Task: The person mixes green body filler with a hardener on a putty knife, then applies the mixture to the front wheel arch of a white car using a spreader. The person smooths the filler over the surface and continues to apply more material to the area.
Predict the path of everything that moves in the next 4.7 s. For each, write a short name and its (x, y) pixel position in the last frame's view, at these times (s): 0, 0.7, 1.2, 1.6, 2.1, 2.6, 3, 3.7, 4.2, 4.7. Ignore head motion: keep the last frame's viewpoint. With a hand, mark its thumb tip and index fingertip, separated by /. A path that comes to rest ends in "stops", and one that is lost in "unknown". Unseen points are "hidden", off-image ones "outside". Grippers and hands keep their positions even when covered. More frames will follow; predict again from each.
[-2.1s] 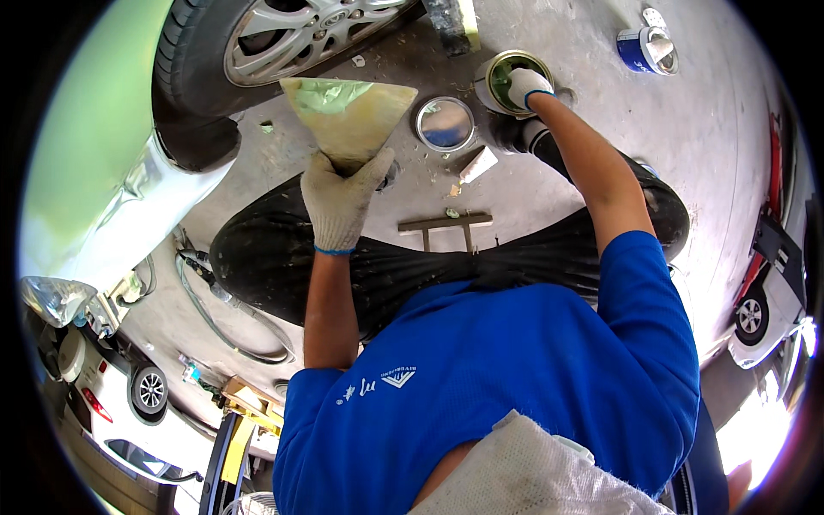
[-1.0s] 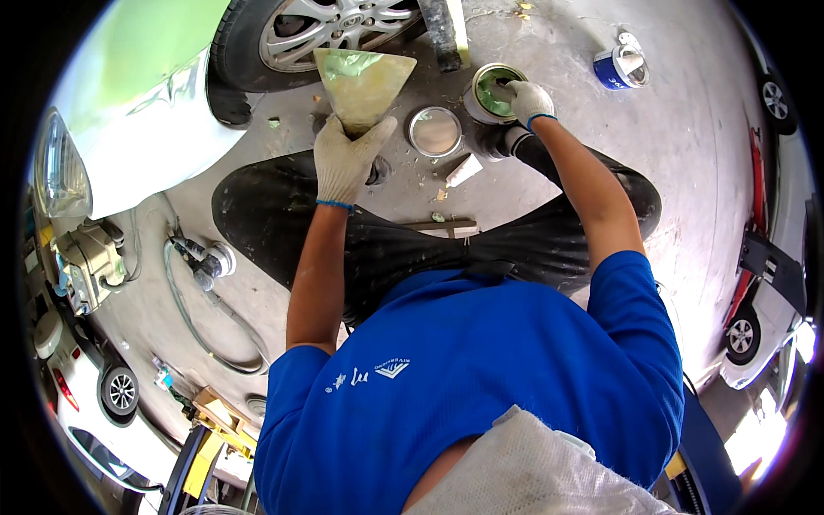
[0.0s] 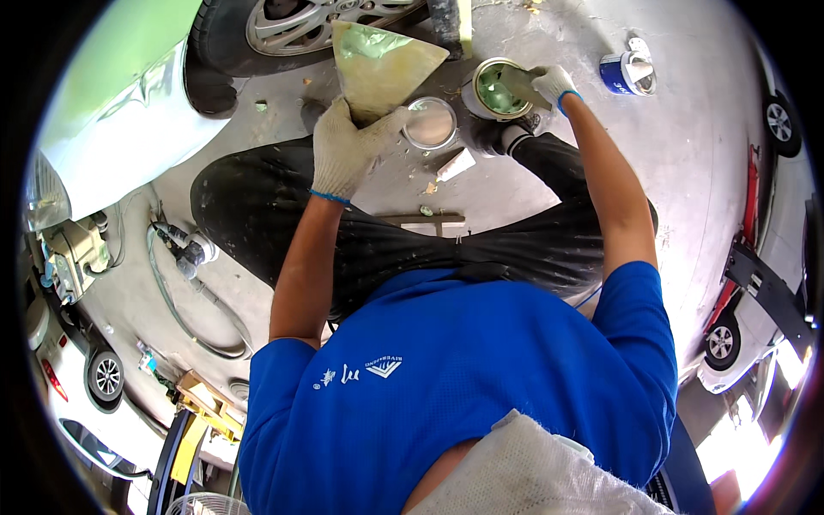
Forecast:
triangular putty knife: (380, 68) (445, 11) (463, 14) (489, 24) (407, 22) (492, 26) (489, 26) (480, 16) outside (454, 74)
rectangular metal spreader: (519, 84) (635, 56) (688, 43) (644, 13) (618, 14) outside (728, 67) (600, 85) (593, 63) (579, 91)
left hand: (405, 113)/(381, 109) (460, 99)/(433, 62) (495, 124)/(457, 63) (504, 149)/(481, 107) (487, 159)/(469, 120) (512, 149)/(487, 122) (515, 142)/(493, 112) (509, 128)/(478, 91) (517, 122)/(484, 98) (478, 176)/(467, 125)
right hand: (535, 79)/(530, 72) (675, 130)/(684, 103) (689, 155)/(726, 124) (665, 166)/(704, 123) (647, 144)/(681, 100) (658, 137)/(686, 91) (677, 150)/(721, 100) (600, 115)/(628, 69) (616, 117)/(642, 75) (629, 114)/(631, 52)

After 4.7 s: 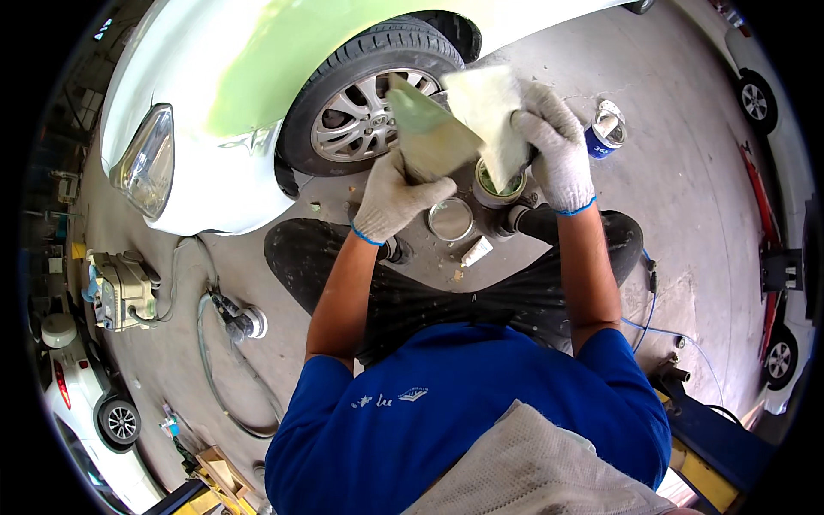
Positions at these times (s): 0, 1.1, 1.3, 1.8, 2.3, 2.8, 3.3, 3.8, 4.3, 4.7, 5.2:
triangular putty knife: (430, 133) (453, 121) (489, 142) (450, 132) (450, 201) (460, 211) (252, 248) (252, 272) (239, 284) (239, 285) (247, 279)
rectangular metal spreader: (488, 118) (546, 124) (535, 116) (523, 168) (458, 162) (416, 193) (281, 253) (262, 261) (255, 272) (254, 272) (261, 265)
round metal can lid: (451, 219) (451, 219) (451, 219) (451, 219) (451, 219) (451, 219) (451, 219) (451, 219) (447, 219) (438, 225) (425, 201)
left hand: (454, 186)/(445, 163) (471, 174)/(452, 160) (484, 196)/(463, 165) (461, 178)/(440, 160) (459, 243)/(454, 214) (462, 246)/(452, 234) (297, 269)/(289, 267) (293, 280)/(278, 276) (282, 289)/(272, 295) (284, 291)/(273, 298) (285, 281)/(276, 282)
right hand: (515, 116)/(508, 87) (534, 118)/(510, 121) (522, 132)/(500, 135) (516, 151)/(487, 148) (477, 166)/(473, 161) (443, 198)/(436, 188) (489, 231)/(492, 233) (465, 229)/(468, 226) (456, 225)/(470, 216) (454, 222)/(463, 219) (443, 209)/(443, 204)

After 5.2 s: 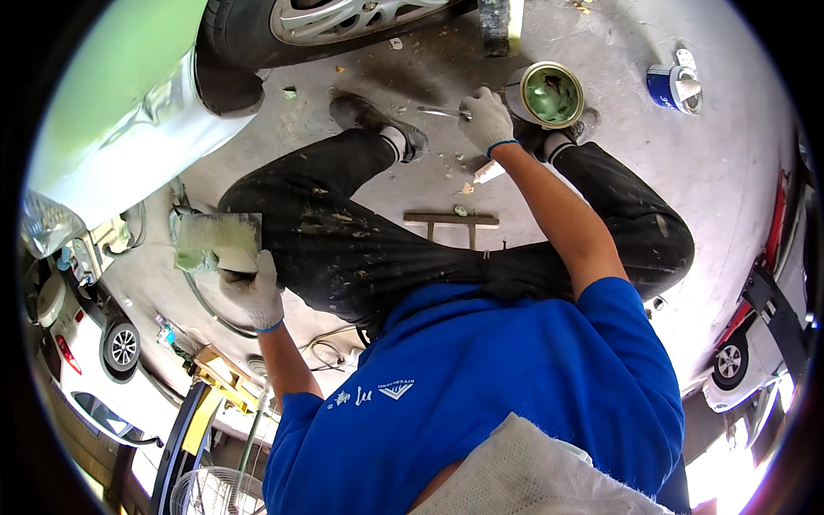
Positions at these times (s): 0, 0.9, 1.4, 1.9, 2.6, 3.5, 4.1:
triangular putty knife: (210, 259) (211, 244) (209, 253) (204, 259) (209, 265) (329, 131) (420, 103)
rectangular metal spreader: (221, 233) (229, 226) (222, 231) (220, 234) (216, 242) (272, 153) (351, 128)
round metal can lid: (445, 112) (554, 96) stops
white hardener tube: (488, 171) (488, 171) (488, 171) (488, 171) (487, 177) (474, 149) (461, 190)
left hand: (257, 248)/(246, 248) (266, 242)/(250, 236) (258, 244)/(246, 244) (258, 252)/(239, 243) (257, 258)/(236, 252) (374, 180)/(356, 179) (434, 161)/(419, 147)
right hand: (465, 116)/(466, 109) (541, 121)/(542, 104) (532, 110)/(535, 86) (553, 98)/(583, 94) (480, 177)/(484, 169) (471, 132)/(457, 124) (456, 157)/(455, 148)

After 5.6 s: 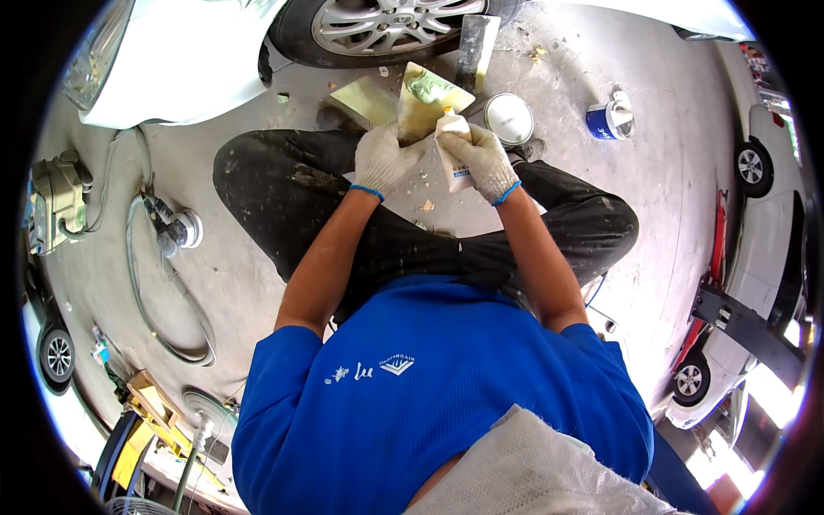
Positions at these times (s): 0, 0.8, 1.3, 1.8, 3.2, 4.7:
rectangular metal spreader: (366, 102) (371, 100) (373, 100) (368, 100) (368, 100) (386, 98)

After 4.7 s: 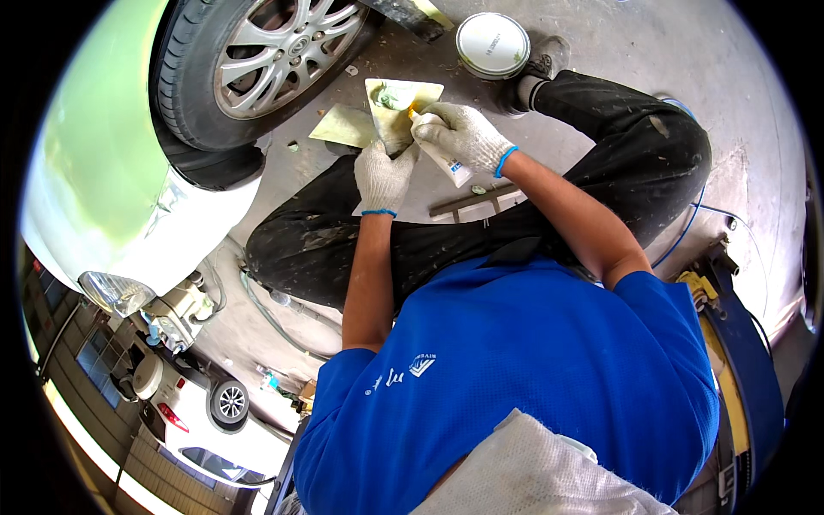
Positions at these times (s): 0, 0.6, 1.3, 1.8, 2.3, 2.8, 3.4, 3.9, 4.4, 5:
triangular putty knife: (397, 108) (398, 110) (396, 116) (378, 110) (381, 106) (384, 106) (375, 109) (397, 106) (306, 135) (364, 104)
rectangular metal spreader: (344, 127) (343, 128) (339, 137) (337, 143) (338, 140) (337, 139) (333, 145) (349, 133) (408, 120) (413, 120)
white hardener tube: (440, 148) (437, 152) (434, 156) (441, 116) (412, 150) (417, 148) (463, 77) (480, 57) stops
left hand: (416, 145)/(398, 143) (419, 145)/(399, 144) (412, 149)/(392, 146) (406, 148)/(400, 143) (409, 146)/(403, 142) (409, 146)/(401, 146) (401, 145)/(394, 140) (421, 155)/(416, 146) (376, 158)/(346, 148) (387, 151)/(345, 118)

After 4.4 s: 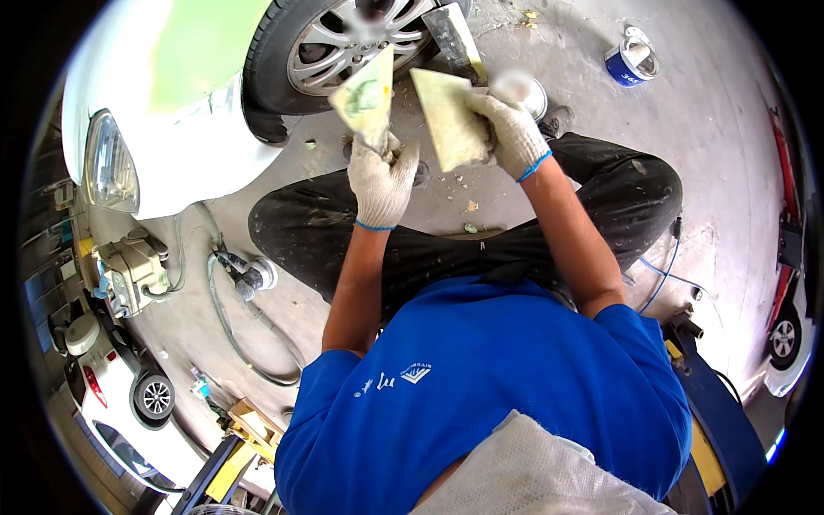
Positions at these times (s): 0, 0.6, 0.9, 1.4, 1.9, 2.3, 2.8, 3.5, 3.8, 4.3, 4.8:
triangular putty knife: (368, 100) (424, 94) (420, 118) (408, 85) (380, 80) (414, 75) (395, 55) (393, 53) (396, 51) (409, 57) (354, 39)
rectangular metal spreader: (451, 118) (465, 108) (480, 69) (471, 55) (420, 73) (420, 35) (408, 60) outside (428, 46) (408, 34) (494, 19)
left hand: (416, 140)/(395, 124) (424, 140)/(408, 97) (432, 165)/(422, 139) (439, 136)/(425, 131) (433, 144)/(419, 134) (453, 148)/(437, 142) (450, 130)/(430, 105) (444, 133)/(426, 110) (438, 126)/(414, 101) (452, 129)/(433, 109) (413, 101)/(385, 68)
right hand: (468, 95)/(457, 95) (488, 81)/(473, 77) (518, 49)/(502, 36) (500, 60)/(481, 37) (482, 101)/(458, 64) (502, 58)/(468, 23) (494, 81)/(456, 55) (517, 19)/outside (497, 63)/(463, 31) (490, 46)/(452, 13) (527, 11)/outside

